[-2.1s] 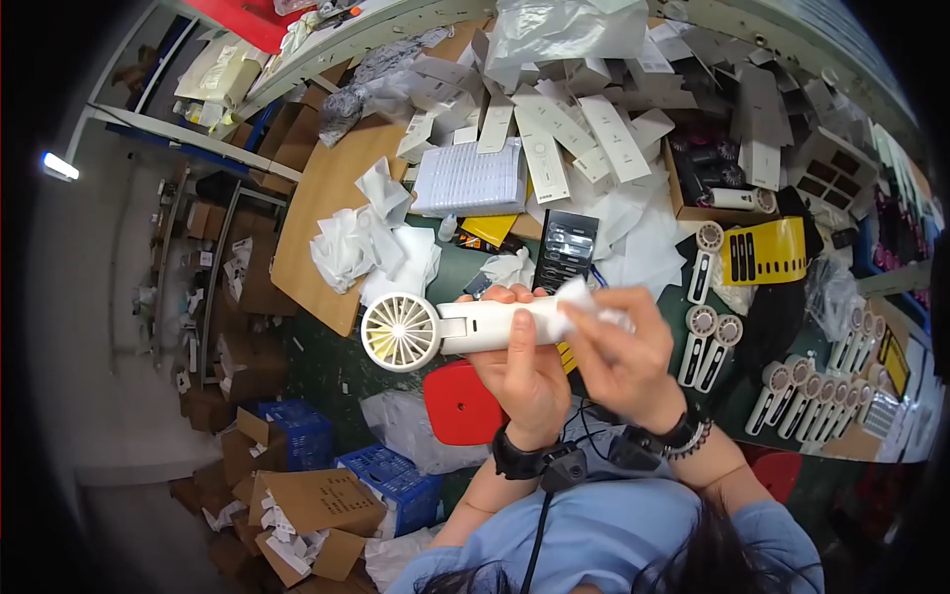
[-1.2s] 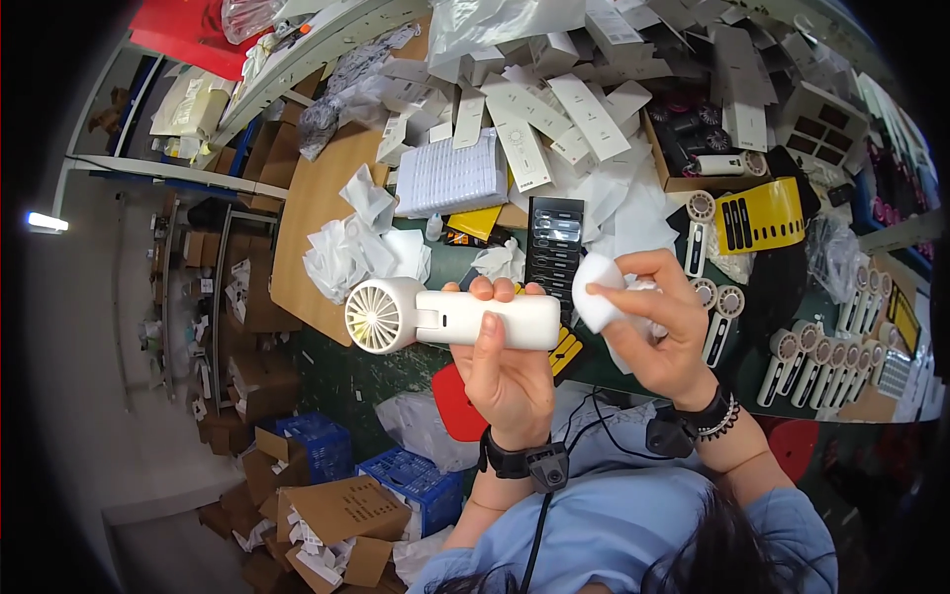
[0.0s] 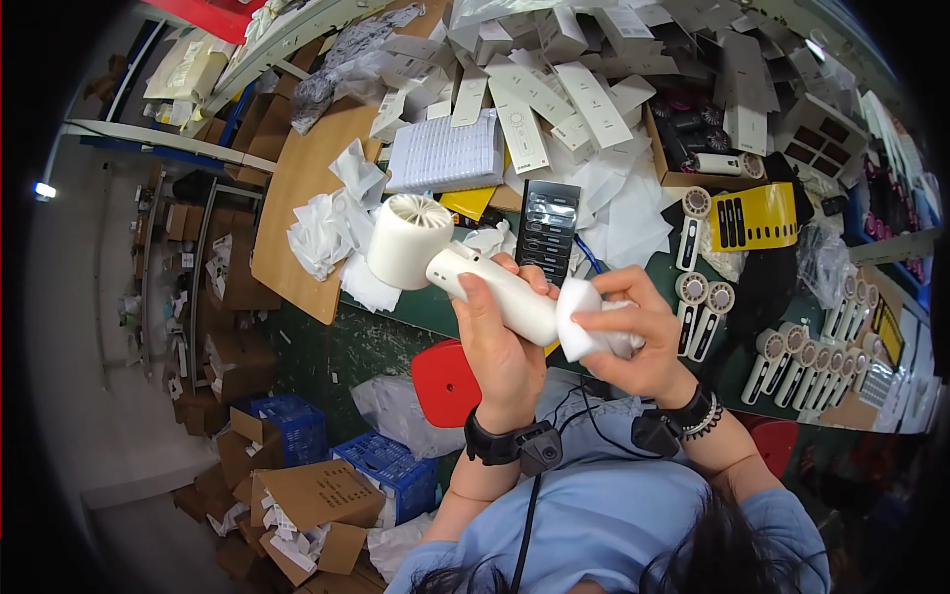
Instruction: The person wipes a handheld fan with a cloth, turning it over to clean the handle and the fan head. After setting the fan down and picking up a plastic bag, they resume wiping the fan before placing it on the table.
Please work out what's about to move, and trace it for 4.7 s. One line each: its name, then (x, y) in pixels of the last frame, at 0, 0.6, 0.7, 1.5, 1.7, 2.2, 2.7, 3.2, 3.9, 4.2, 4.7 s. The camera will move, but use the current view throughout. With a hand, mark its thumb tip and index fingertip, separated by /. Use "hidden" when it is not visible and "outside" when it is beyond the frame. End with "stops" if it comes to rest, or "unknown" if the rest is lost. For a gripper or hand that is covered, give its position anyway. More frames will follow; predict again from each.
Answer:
white handheld fan: (463, 272) (490, 268) (500, 268) (522, 262) (521, 269) (535, 283) (535, 276) (546, 294) (539, 313) (559, 299) (589, 310)
white sponge pad: (582, 319) (554, 322) (546, 296) (624, 306) (628, 292) (636, 296) stops
crumpled white cloth: hidden hidden hidden hidden hidden (618, 264) (549, 352) (631, 322) (586, 393) (655, 355) (663, 325)
left hand: (454, 282)/(488, 250) (441, 308)/(490, 247) (438, 310)/(491, 250) (493, 261)/(534, 264) (501, 270)/(531, 267) (479, 283)/(536, 273) (501, 284)/(550, 278) (506, 280)/(576, 266) (490, 289)/(556, 302) (495, 276)/(575, 281) (520, 292)/(607, 292)
right hand: (585, 359)/(577, 320) (555, 356)/(535, 331) (552, 329)/(532, 301) (618, 330)/(612, 315) (622, 304)/(623, 285) (630, 264)/(630, 225) (578, 369)/(544, 377) (658, 338)/(631, 327) (613, 415)/(581, 432) (664, 358)/(659, 356) (681, 316)/(692, 310)

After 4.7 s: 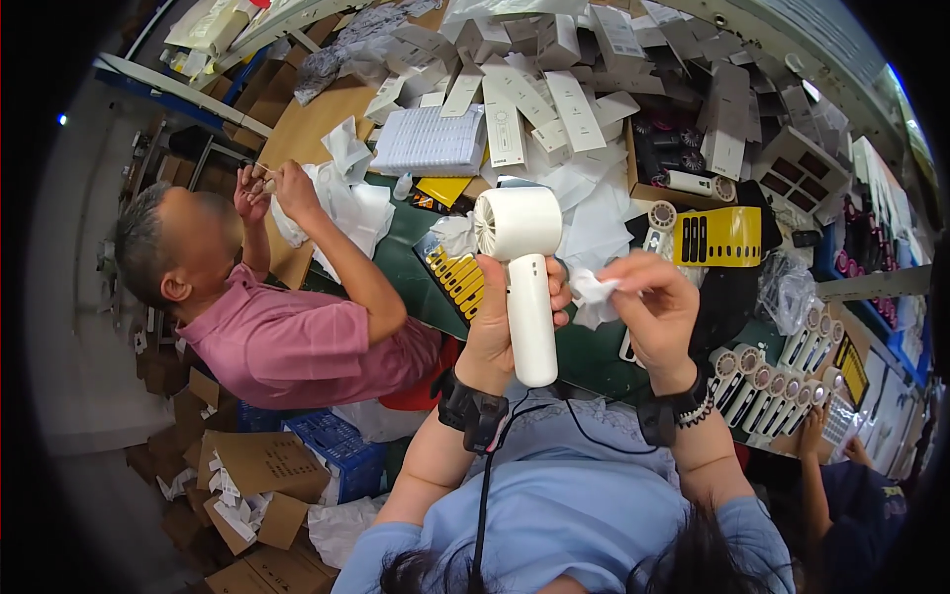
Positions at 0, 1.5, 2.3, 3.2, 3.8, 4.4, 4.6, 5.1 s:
white handheld fan: (527, 279) (551, 280) (574, 281) (574, 310) (578, 344) (587, 329) (582, 327) (563, 322)
crumpled white cloth: (591, 293) (615, 303) (583, 370) hidden hidden hidden (610, 284) (633, 304)
left hand: (466, 255)/(546, 265) (515, 244)/(584, 255) (540, 243)/(620, 262) (577, 280)/(594, 308) (580, 327)/(585, 355) (588, 333)/(585, 337) (582, 332)/(582, 328) (573, 316)/(574, 315)
right hand: (614, 294)/(623, 286) (634, 306)/(634, 308) (582, 401)/(565, 409) (634, 322)/(641, 300) (639, 288)/(605, 263) (627, 283)/(603, 272) (630, 287)/(604, 276) (659, 289)/(641, 275)

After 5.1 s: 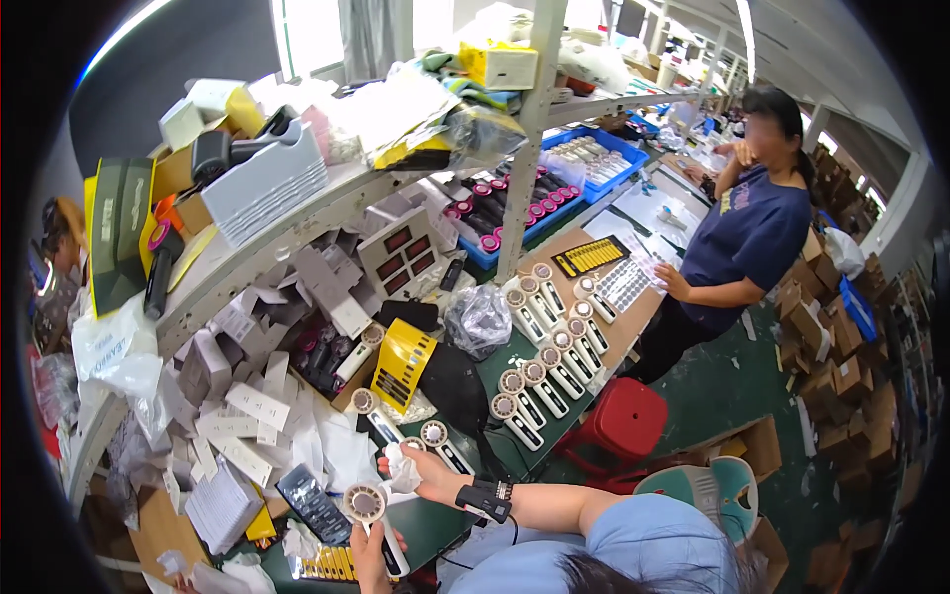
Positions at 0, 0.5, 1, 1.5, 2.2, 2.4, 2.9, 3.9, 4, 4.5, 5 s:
white handheld fan: (377, 527) (374, 518) (374, 520) (370, 517) (375, 504) (369, 503) (365, 499) (376, 499) (378, 494) (336, 526) (343, 520)
crumpled white cloth: (402, 468) (406, 449) (371, 482) (367, 475) (381, 425) (390, 438) (372, 464) (346, 475) (385, 441) (538, 301) (309, 497)
left hand: (375, 519)/(379, 516) (372, 510)/(370, 499) (374, 512)/(367, 507) (386, 521)/(361, 509) (393, 522)/(351, 503) (391, 514)/(345, 497) (386, 513)/(342, 503) (390, 513)/(338, 494) (392, 508)/(339, 486) (300, 526)/(345, 486) (299, 515)/(332, 475)
right hand: (401, 443)/(385, 449) (403, 424)/(388, 432) (365, 483)/(349, 467) (358, 484)/(345, 477) (366, 415)/(355, 411) (376, 413)/(361, 410) (376, 465)/(357, 445) (354, 474)/(343, 487) (361, 484)/(347, 499) (531, 308)/(527, 295) (350, 507)/(322, 509)

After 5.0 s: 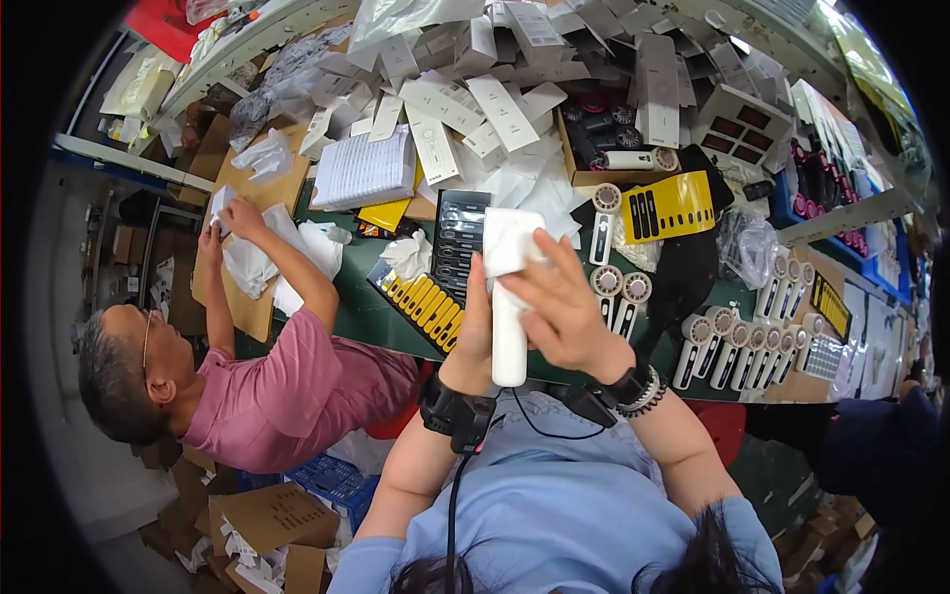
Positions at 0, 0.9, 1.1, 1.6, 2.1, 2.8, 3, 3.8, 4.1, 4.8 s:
white handheld fan: (511, 297) (489, 273) (502, 285) (524, 302) (524, 308) (497, 328) stops
white sponge pad: (549, 288) (549, 288) (549, 288) hidden hidden hidden (551, 290) (542, 296) (535, 296) (547, 224)
crumpled white cloth: (512, 248) (573, 329) (577, 290) (554, 248) (565, 257) hidden hidden hidden hidden (567, 295)
left hand: (470, 251)/(546, 243) (449, 244)/(540, 227) (461, 250)/(553, 242) (474, 264)/(555, 286) (477, 276)/(554, 295) (465, 290)/(518, 305) (458, 290)/(512, 305) (457, 280)/(530, 294) (452, 286)/(524, 298) (452, 284)/(521, 303)
right hand: (548, 299)/(517, 274) (592, 316)/(583, 312) (595, 271)/(592, 253) (533, 257)/(525, 216) (551, 248)/(538, 219) (549, 298)/(554, 274) (548, 298)/(549, 271) (558, 314)/(533, 292) (550, 306)/(529, 279) (567, 256)/(552, 226)

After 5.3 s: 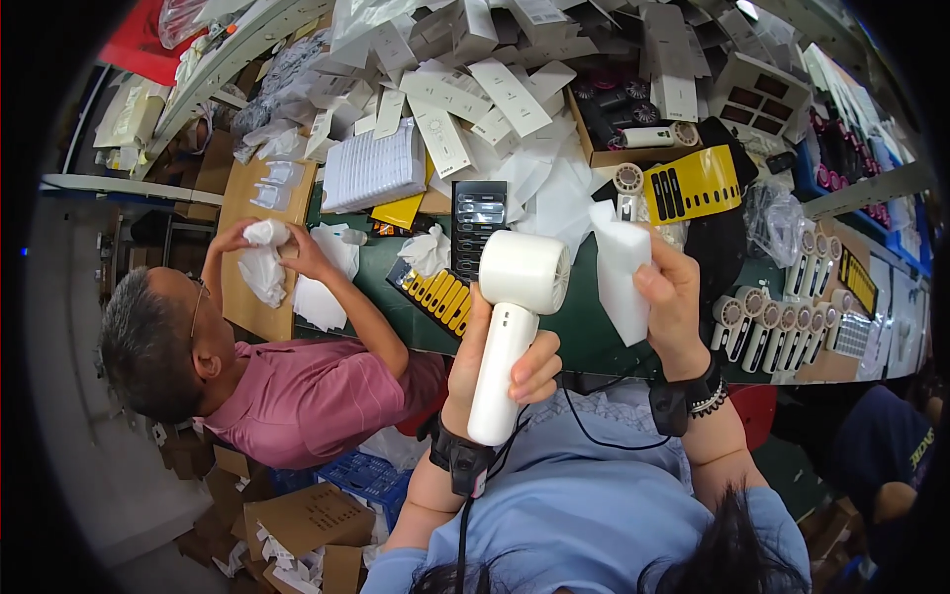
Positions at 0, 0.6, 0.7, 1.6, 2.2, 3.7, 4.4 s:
white handheld fan: (511, 330) (516, 326) (512, 319) (530, 339) (508, 331) (580, 333) (569, 364)
white sponge pad: (622, 275) (565, 239) (544, 285) (578, 277) (600, 272) stops
crumpled white cloth: hidden hidden hidden hidden (603, 271) (588, 267) (643, 345)
left hand: (471, 289)/(544, 303) (457, 289)/(544, 303) (458, 287)/(542, 303) (487, 296)/(572, 322) (485, 293)/(533, 305) (575, 372)/(562, 302) (561, 368)/(523, 333)
right hand: (638, 272)/(611, 235) (571, 286)/(553, 248) (566, 297)/(547, 262) (569, 281)/(570, 259) (601, 269)/(599, 241) (605, 240)/(569, 258) (689, 309)/(626, 324)

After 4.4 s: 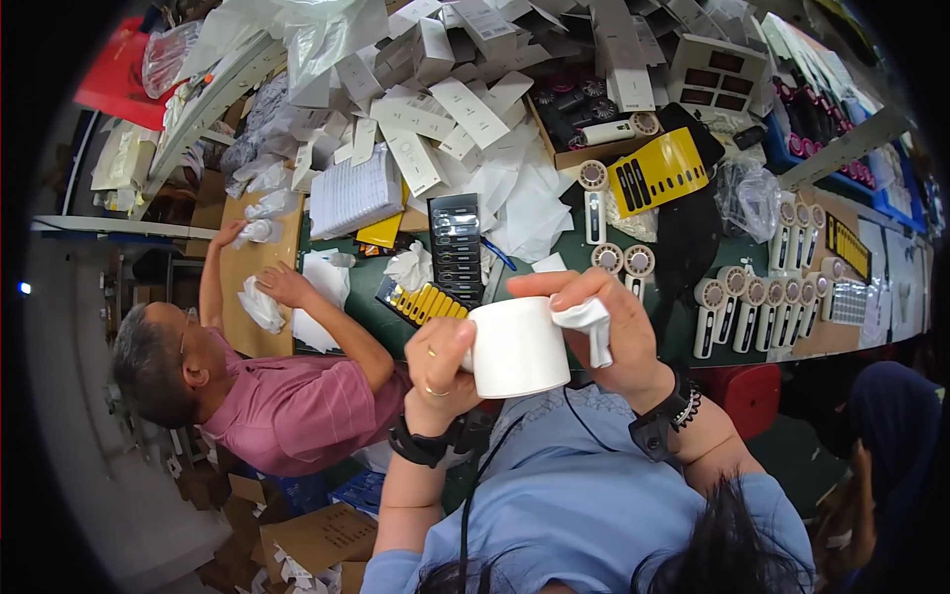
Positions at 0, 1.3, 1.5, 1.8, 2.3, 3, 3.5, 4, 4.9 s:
white handheld fan: (514, 347) (546, 321) (542, 322) (539, 329) (523, 324) (525, 318) (555, 289) (534, 313) (463, 336)
crumpled white cloth: (588, 325) (612, 324) (585, 325) (588, 320) (565, 321) (597, 269) (607, 256) (583, 229) (455, 285)
left hand: (521, 358)/(469, 323) (552, 384)/(522, 277) (545, 387)/(516, 279) (537, 374)/(522, 286) (529, 373)/(509, 282) (542, 353)/(495, 281) (547, 328)/(522, 248) (533, 380)/(502, 267) (452, 370)/(437, 308)
right hand: (620, 282)/(558, 304) (647, 286)/(572, 279) (612, 316)/(544, 300) (551, 313)/(513, 307) (559, 327)/(521, 321) (615, 222)/(557, 230) (615, 229)/(580, 264) (581, 209)/(576, 248) (439, 278)/(427, 299)

